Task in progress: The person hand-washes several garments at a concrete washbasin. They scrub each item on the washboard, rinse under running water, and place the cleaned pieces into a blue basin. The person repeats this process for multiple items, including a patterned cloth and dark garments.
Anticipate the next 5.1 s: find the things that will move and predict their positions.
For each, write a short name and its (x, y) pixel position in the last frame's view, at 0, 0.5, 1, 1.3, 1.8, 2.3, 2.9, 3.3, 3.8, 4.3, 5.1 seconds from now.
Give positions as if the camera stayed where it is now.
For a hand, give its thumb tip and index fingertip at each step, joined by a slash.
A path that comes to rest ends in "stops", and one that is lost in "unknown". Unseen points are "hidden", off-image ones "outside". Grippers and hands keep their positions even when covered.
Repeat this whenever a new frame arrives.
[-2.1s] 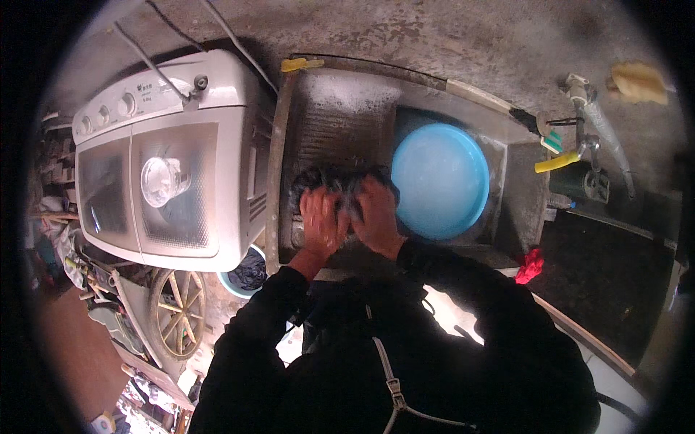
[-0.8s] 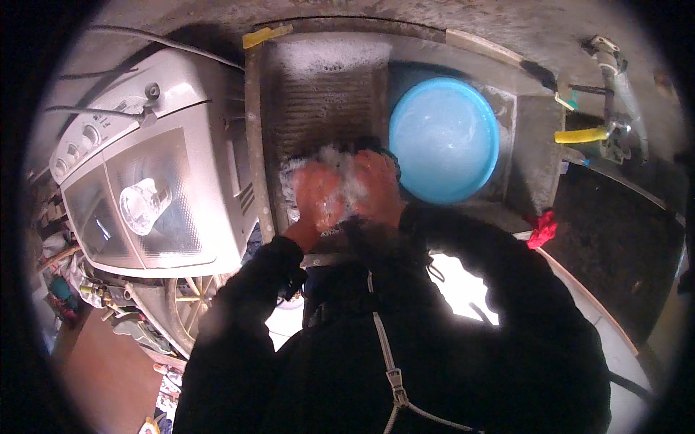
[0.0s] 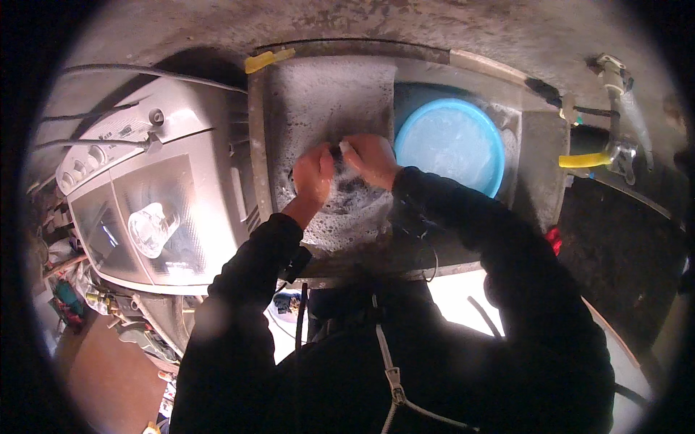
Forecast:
black garment: (343, 179) (340, 155) (356, 153) (356, 153) (356, 153) (356, 153) (356, 153) (356, 153) (341, 138) (337, 140) (345, 209)
left hand: (327, 151)/(329, 145) (304, 116)/(291, 120) (423, 166)/(420, 159) (412, 176)/(415, 161) (427, 175)/(425, 161) (392, 162)/(402, 134) (410, 166)/(415, 157) (370, 163)/(367, 142) (334, 115)/(328, 109) (325, 108)/(308, 97) (348, 208)/(339, 186)
right hand: (341, 147)/(349, 154) (361, 102)/(368, 105) (463, 161)/(461, 158) (456, 158)/(425, 154) (465, 159)/(463, 150) (471, 142)/(420, 125) (454, 159)/(450, 149) (411, 167)/(405, 143) (346, 118)/(352, 107) (344, 112)/(355, 98) (348, 202)/(351, 180)

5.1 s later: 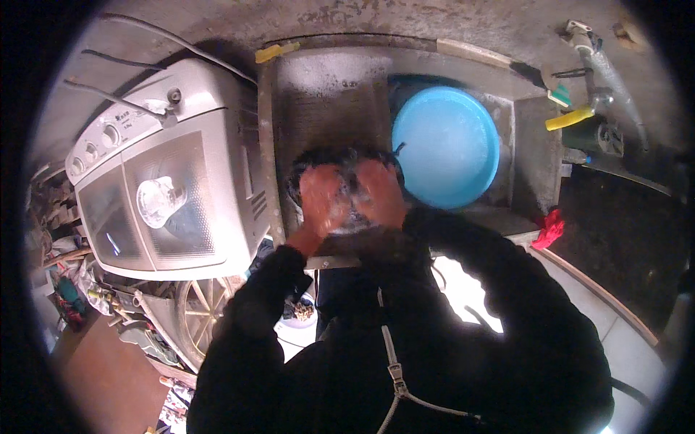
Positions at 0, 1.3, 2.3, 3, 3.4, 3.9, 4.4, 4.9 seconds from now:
black garment: (346, 184) (335, 136) (343, 169) (343, 165) (414, 151) (442, 144) (443, 145) (466, 152)
left hand: (349, 185)/(341, 163) (318, 106)/(306, 101) (333, 161)/(332, 154) (318, 136)/(314, 135) (402, 149)/(382, 122) (414, 178)/(429, 151) (408, 168)/(416, 157) (447, 130)/(453, 112)
right hand: (350, 179)/(351, 159) (341, 115)/(344, 96) (342, 166)/(341, 150) (327, 136)/(333, 140) (440, 129)/(437, 136) (439, 184)/(440, 159) (440, 177)/(439, 168) (481, 151)/(474, 153)

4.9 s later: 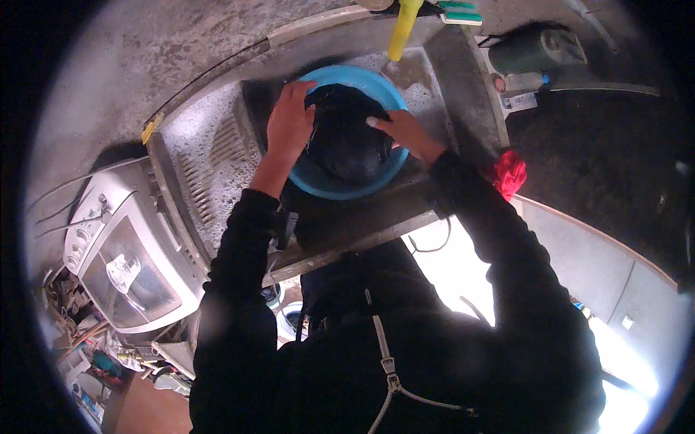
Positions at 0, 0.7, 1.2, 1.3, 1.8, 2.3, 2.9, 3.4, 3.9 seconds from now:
black garment: (345, 132) (349, 133) (341, 112) (340, 114) (345, 122) (354, 135) (362, 140) (349, 148) (351, 134)
left hand: (318, 117)/(315, 97) (314, 125)/(314, 110) (334, 132)/(316, 116) (332, 132)/(318, 117) (296, 121)/(299, 97) (299, 116)/(303, 119) (293, 107)/(282, 75) (339, 147)/(338, 125) (321, 139)/(317, 121)
right hand: (368, 122)/(371, 125) (387, 103)/(387, 104) (352, 137)/(358, 105) (353, 139)/(357, 111) (383, 116)/(384, 105) (390, 140)/(390, 121) (422, 100)/(419, 72) (366, 140)/(352, 122) (372, 119)/(363, 112)

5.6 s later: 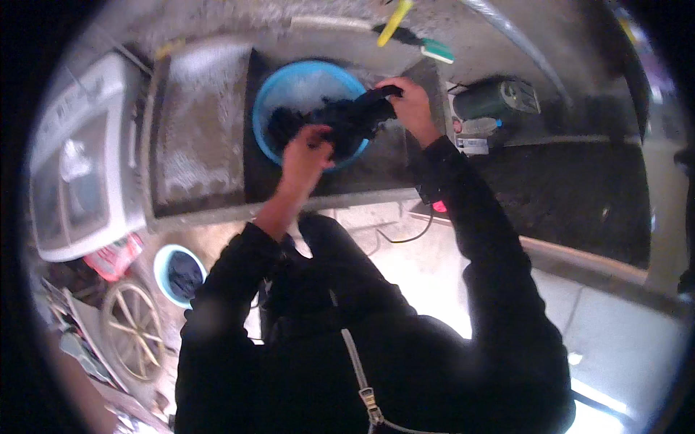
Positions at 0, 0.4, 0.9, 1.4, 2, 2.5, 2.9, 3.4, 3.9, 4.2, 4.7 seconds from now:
black garment: (339, 122) (351, 137) (337, 113) (313, 125) (316, 130) (365, 53) (359, 53) (313, 124) (318, 130) (340, 87) (362, 69)
left hand: (331, 141)/(329, 126) (389, 182)/(393, 165) (387, 136)/(391, 120) (326, 151)/(320, 118) (310, 140)/(308, 121) (386, 15)/outside (329, 91)/(318, 48) (321, 138)/(311, 129) (313, 148)/(312, 127) (341, 115)/(331, 76) outside
right hand: (389, 97)/(381, 80) (408, 108)/(404, 103) (392, 90)/(372, 76) (337, 132)/(335, 118) (323, 124)/(324, 119) outside (375, 68)/(366, 50) (330, 146)/(331, 139) (335, 144)/(334, 141) (355, 85)/(345, 80) unknown

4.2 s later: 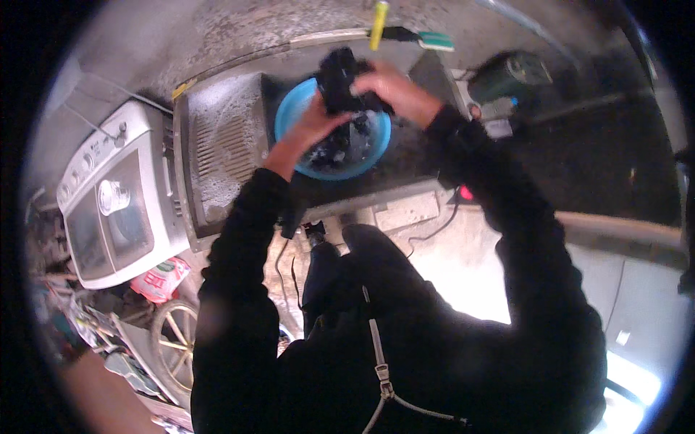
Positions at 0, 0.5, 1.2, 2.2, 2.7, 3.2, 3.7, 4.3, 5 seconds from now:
black garment: (345, 95) (342, 79) (338, 151) (373, 55) (342, 86) (269, 104) (224, 147) (228, 173) (233, 185)
left hand: (353, 120)/(337, 87) (349, 6)/outside (333, 165)/(327, 148) (349, 146)/(318, 113) (302, 82)/(309, 72) (244, 108)/(247, 96) (208, 175)/(186, 155) (225, 184)/(219, 179) (242, 207)/(233, 195)

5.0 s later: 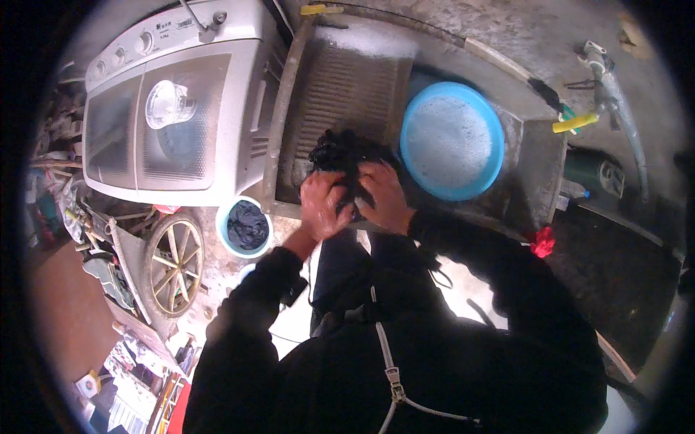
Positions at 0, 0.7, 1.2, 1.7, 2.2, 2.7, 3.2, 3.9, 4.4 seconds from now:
black garment: (350, 163) (353, 172) (353, 171) (353, 178) (352, 166) (350, 173) (364, 170) (268, 252) (253, 303)
left hand: (350, 191)/(343, 173) (347, 190)/(344, 184) (344, 162)/(342, 160) (341, 147)/(339, 148) (346, 186)/(340, 178) (341, 163)/(339, 159) (341, 134)/(340, 142) (278, 308)/(274, 280) (262, 318)/(251, 313)
right hand: (354, 186)/(357, 167) (357, 204)/(361, 188) (356, 165)/(357, 161) (351, 147)/(352, 147) (355, 193)/(360, 173) (353, 165)/(358, 161) (357, 142)/(360, 145) (269, 229)/(265, 225) (260, 300)/(258, 293)

